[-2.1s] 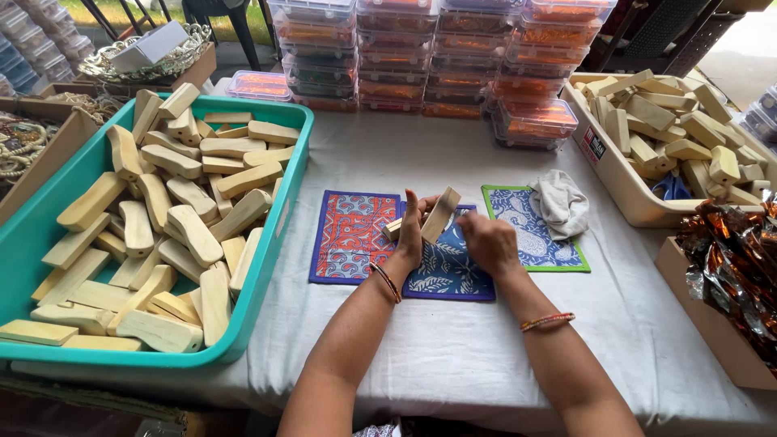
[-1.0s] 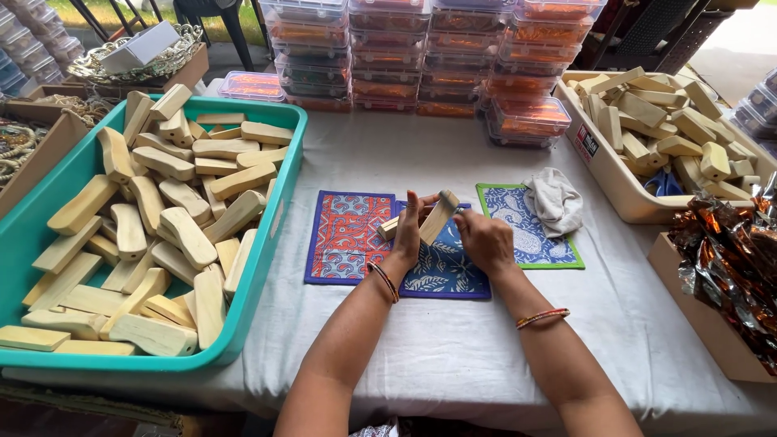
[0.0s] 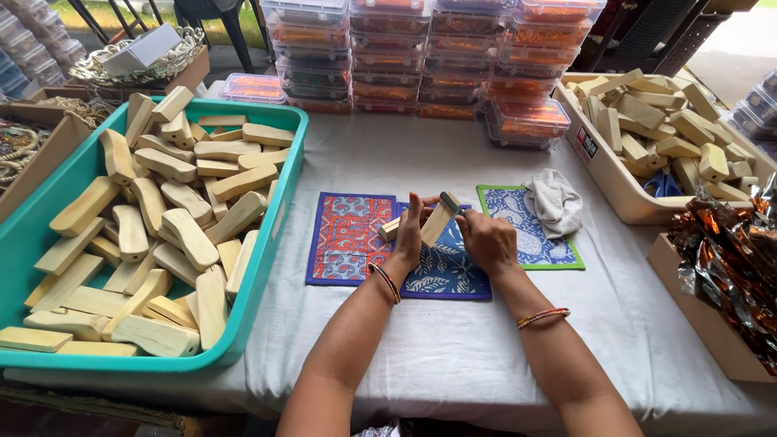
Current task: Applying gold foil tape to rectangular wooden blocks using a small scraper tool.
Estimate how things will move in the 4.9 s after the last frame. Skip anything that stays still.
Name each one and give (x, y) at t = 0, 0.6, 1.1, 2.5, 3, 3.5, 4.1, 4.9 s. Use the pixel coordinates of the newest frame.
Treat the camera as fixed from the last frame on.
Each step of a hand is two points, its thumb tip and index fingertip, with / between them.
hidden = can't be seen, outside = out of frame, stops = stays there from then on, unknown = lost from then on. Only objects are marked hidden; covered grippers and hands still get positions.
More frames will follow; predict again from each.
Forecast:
small metal scraper: (450, 204) (442, 213) (448, 210) (438, 225) (435, 228) (431, 229) (436, 220) (439, 219)
left hand: (409, 196)/(440, 196) (410, 196)/(441, 196) (408, 196)/(440, 198) (405, 196)/(439, 198) (390, 195)/(426, 191) (387, 194)/(423, 188) (398, 194)/(435, 194) (411, 194)/(438, 196)
right hand: (456, 215)/(469, 224) (448, 225)/(460, 232) (453, 221)/(466, 231) (442, 233)/(453, 235) (442, 236)/(456, 243) (437, 237)/(452, 243) (441, 230)/(456, 235) (445, 230)/(456, 234)

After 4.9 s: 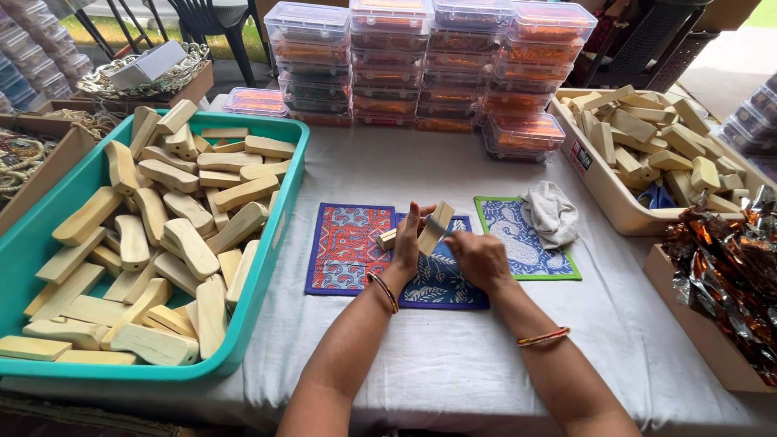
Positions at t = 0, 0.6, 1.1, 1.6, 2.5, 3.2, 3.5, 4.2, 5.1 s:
small metal scraper: (438, 228) (445, 219) (436, 228) (429, 237) (438, 226) (453, 214) (459, 211) (436, 236) (438, 233)
left hand: (410, 204)/(437, 206) (420, 210)/(432, 206) (422, 211)/(429, 200) (425, 211)/(435, 205) (426, 213)/(437, 208) (433, 218)/(442, 212) (409, 203)/(434, 203) (420, 215)/(435, 210) (422, 215)/(436, 211)
right hand: (444, 239)/(455, 243) (451, 231)/(460, 239) (441, 236)/(454, 243) (435, 247)/(451, 252) (446, 235)/(456, 240) (457, 225)/(469, 234) (464, 223)/(473, 229) (444, 246)/(456, 249) (445, 241)/(457, 246)

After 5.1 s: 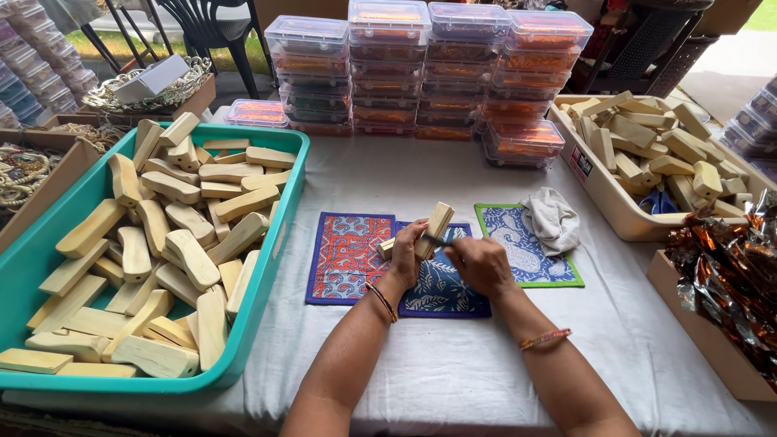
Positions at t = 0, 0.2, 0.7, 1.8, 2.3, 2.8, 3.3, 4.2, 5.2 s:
small metal scraper: (437, 240) (442, 235) (450, 224) (445, 232) (445, 228) stops
right hand: (444, 249)/(457, 253) (453, 245)/(462, 248) (456, 235)/(467, 242) (451, 242)/(462, 245) (453, 241)/(462, 244) (456, 235)/(468, 243) (457, 233)/(466, 239) stops

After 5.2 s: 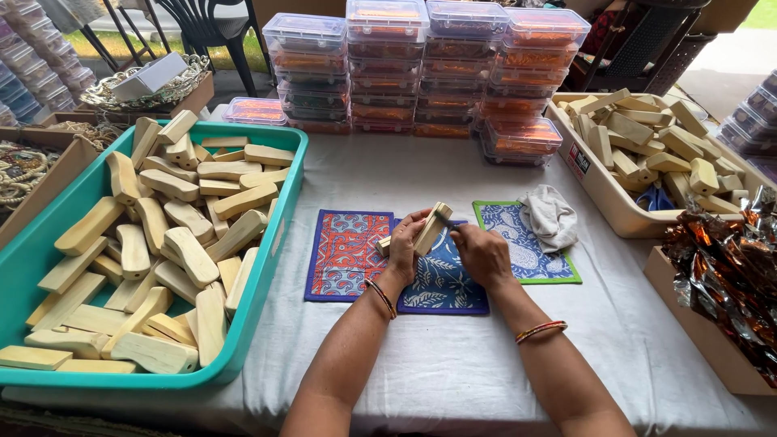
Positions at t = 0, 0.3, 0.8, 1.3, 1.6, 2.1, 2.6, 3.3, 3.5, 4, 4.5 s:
small metal scraper: (446, 221) (448, 220) (456, 211) (433, 240) (432, 242) (436, 235) (448, 217) (430, 241) (434, 236) (443, 228) (449, 219)
left hand: (421, 220)/(432, 211) (421, 221)/(431, 210) (415, 211)/(429, 209) (421, 215)/(434, 217) (419, 217)/(434, 219) (420, 218)/(434, 221) (420, 219)/(435, 221) (419, 220)/(433, 220) (422, 220)/(439, 221) (426, 220)/(441, 227) (427, 221)/(442, 228)
right hand: (451, 232)/(460, 238) (454, 231)/(464, 237) (462, 225)/(467, 230) (441, 250)/(451, 250) (440, 253)/(452, 254) (443, 247)/(455, 249) (454, 231)/(463, 238) (443, 243)/(454, 249) (438, 245)/(452, 248) (447, 237)/(458, 239) (452, 230)/(459, 234)

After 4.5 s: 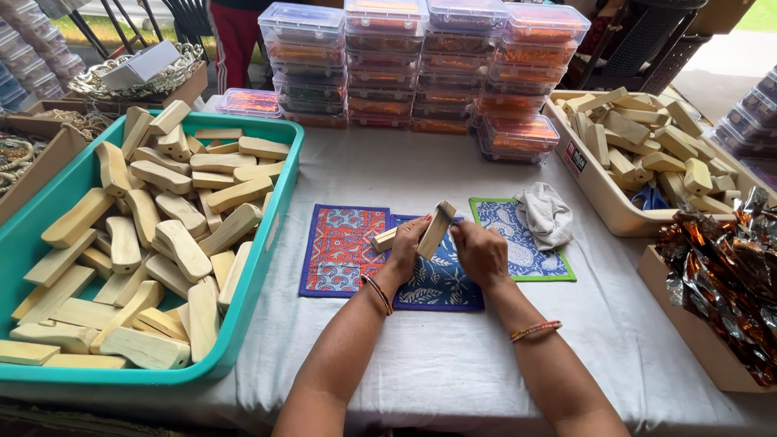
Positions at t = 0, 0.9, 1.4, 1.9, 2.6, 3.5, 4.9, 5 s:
rectangular wooden block: (435, 231) (434, 229) (431, 226) (428, 225) (430, 225) (430, 224) (454, 251) (454, 250)
small metal scraper: (449, 215) (451, 210) (431, 235) (434, 229) (431, 231) hidden (458, 208) (458, 207)
crumpled piece of shiny foil: hidden hidden hidden hidden (474, 191) (474, 191) (349, 137) (310, 158)
left hand: (426, 216)/(441, 223) (425, 215)/(441, 222) (420, 212)/(435, 214) (417, 214)/(431, 217) (418, 215)/(432, 215) (419, 210)/(437, 214) (333, 148)/(340, 141) (290, 161)/(288, 159)
right hand: (451, 226)/(458, 230) (455, 222)/(463, 224) (435, 246)/(449, 249) (440, 241)/(452, 247) (437, 243)/(452, 246) (470, 220)/(470, 226) (465, 221)/(465, 231) (466, 219)/(465, 231)

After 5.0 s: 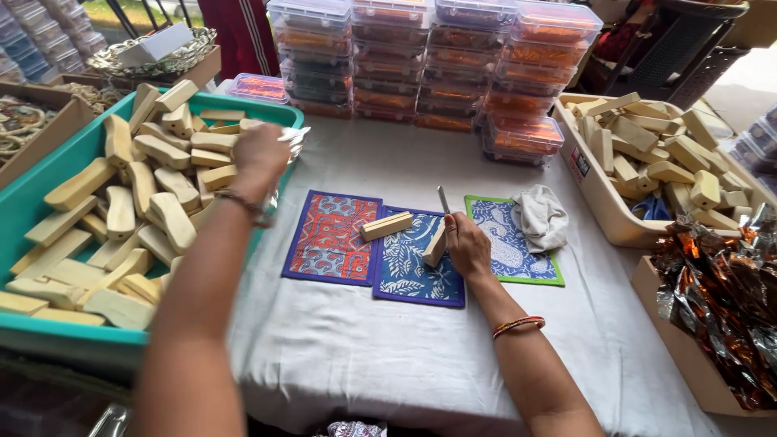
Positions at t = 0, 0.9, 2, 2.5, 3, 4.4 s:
rectangular wooden block: (436, 244) (436, 244) (442, 240) (422, 227) (421, 223) (416, 220)
small metal scraper: (443, 202) (444, 204) (459, 199) (449, 198) (435, 210) (420, 224)
crumpled piece of shiny foil: (291, 140) hidden (213, 200) stops
left hand: (282, 145)/(281, 143) (241, 197)/(252, 184) (454, 240)/(441, 217) (416, 216)/(431, 205) (415, 208)/(429, 200) (382, 194)/(424, 197)
right hand: (448, 214)/(450, 226) (449, 217)/(451, 229) (461, 211)/(455, 223) (452, 212)/(455, 220) (437, 220)/(447, 228) (424, 231)/(434, 237)

